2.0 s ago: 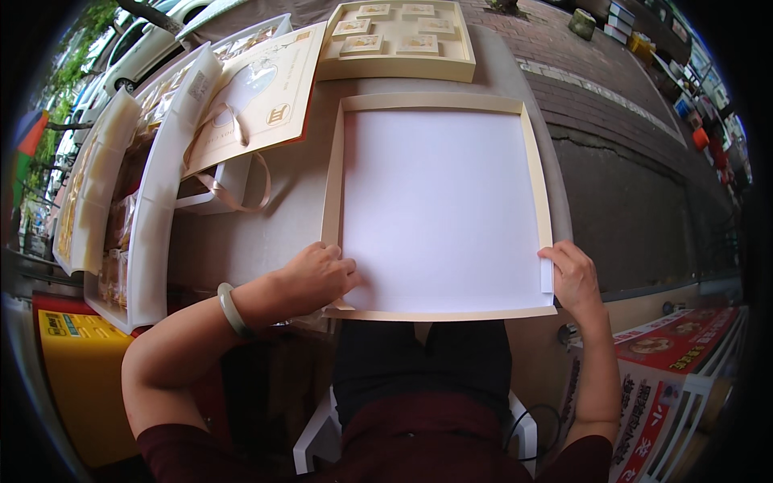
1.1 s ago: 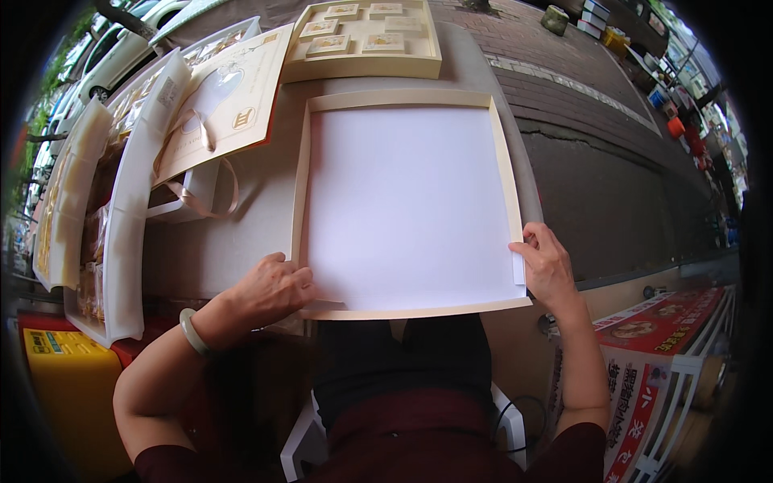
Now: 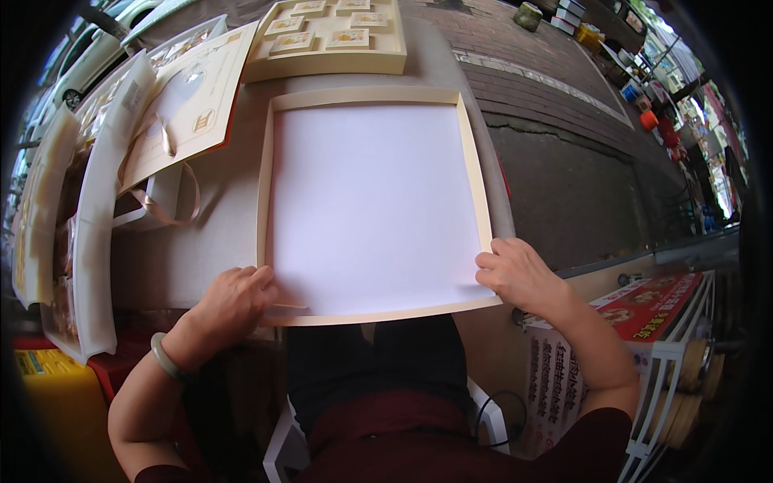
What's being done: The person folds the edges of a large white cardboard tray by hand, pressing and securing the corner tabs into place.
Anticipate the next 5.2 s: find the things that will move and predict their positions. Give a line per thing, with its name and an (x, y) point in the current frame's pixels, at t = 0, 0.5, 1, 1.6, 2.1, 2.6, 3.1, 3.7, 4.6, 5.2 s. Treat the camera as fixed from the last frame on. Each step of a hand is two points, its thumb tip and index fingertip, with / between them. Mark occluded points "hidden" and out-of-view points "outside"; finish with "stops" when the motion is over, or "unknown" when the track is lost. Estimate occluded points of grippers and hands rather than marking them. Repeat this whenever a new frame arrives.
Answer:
large cream and white cardboard tray: (373, 203) (372, 202) (371, 200) (370, 199) (371, 200) (371, 199) (361, 192) (373, 197) stops
left hand: (259, 303)/(262, 302) (262, 303)/(265, 300) (263, 301)/(265, 298) (262, 299)/(263, 299) (262, 301)/(264, 298) (263, 300)/(267, 299) (267, 299)/(268, 299) (263, 283)/(261, 287) (273, 288)/(271, 288) (274, 288)/(275, 289)
right hand: (493, 278)/(495, 279) (496, 268)/(484, 266) (483, 261)/(484, 262) (484, 258)/(485, 258) (494, 259)/(493, 258) (494, 254)/(489, 257) (489, 246)/(489, 245) (497, 273)/(495, 269) (503, 264)/(489, 240) (510, 254)/(502, 238)

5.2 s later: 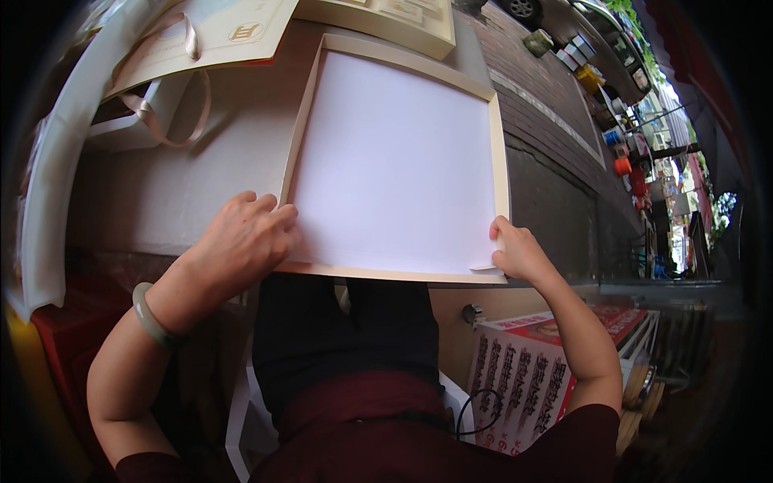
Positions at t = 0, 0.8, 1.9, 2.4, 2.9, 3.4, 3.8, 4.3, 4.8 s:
left hand: (272, 243)/(273, 244) (270, 240)/(273, 243) (263, 244)/(270, 243) (257, 252)/(256, 246) (259, 252)/(265, 245) (261, 254)/(264, 248) (254, 259)/(261, 246) (261, 256)/(267, 245) (265, 249)/(271, 245)
right hand: (500, 252)/(495, 235) (497, 259)/(492, 259) (503, 283)/(491, 262) (495, 273)/(488, 264) (493, 274)/(487, 263) (488, 287)/(488, 266) (490, 278)/(489, 268) (488, 275)/(490, 276) (483, 280)/(485, 264)

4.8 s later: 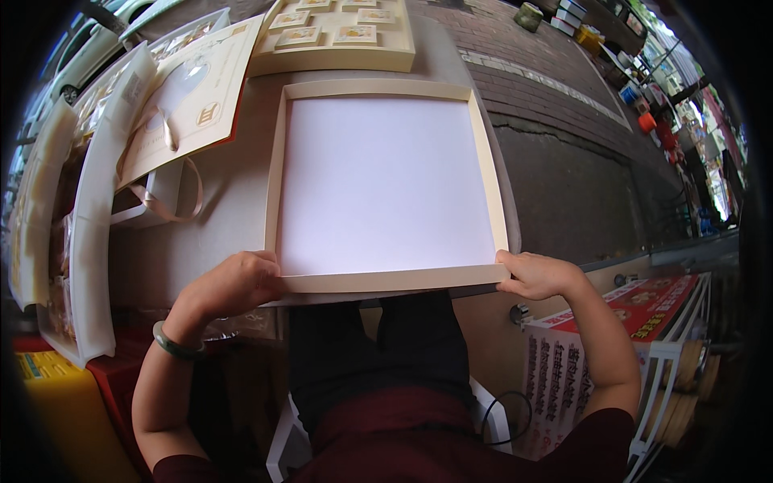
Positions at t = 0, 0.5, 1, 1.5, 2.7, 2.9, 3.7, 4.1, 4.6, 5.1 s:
left hand: (274, 294)/(279, 290) (278, 294)/(275, 290) (271, 287)/(270, 286) (274, 290)/(272, 285) (274, 286)/(273, 270) (275, 286)/(274, 272) (273, 283)/(276, 270) (272, 280)/(276, 269) stops
right hand: (498, 288)/(501, 270) (503, 284)/(504, 276) (505, 274)/(501, 261) (510, 272)/(512, 269) (498, 275)/(505, 249) (497, 274)/(505, 248) (503, 270)/(497, 254) (501, 268)/(496, 250) (500, 276)/(492, 252) (500, 276)/(493, 255)

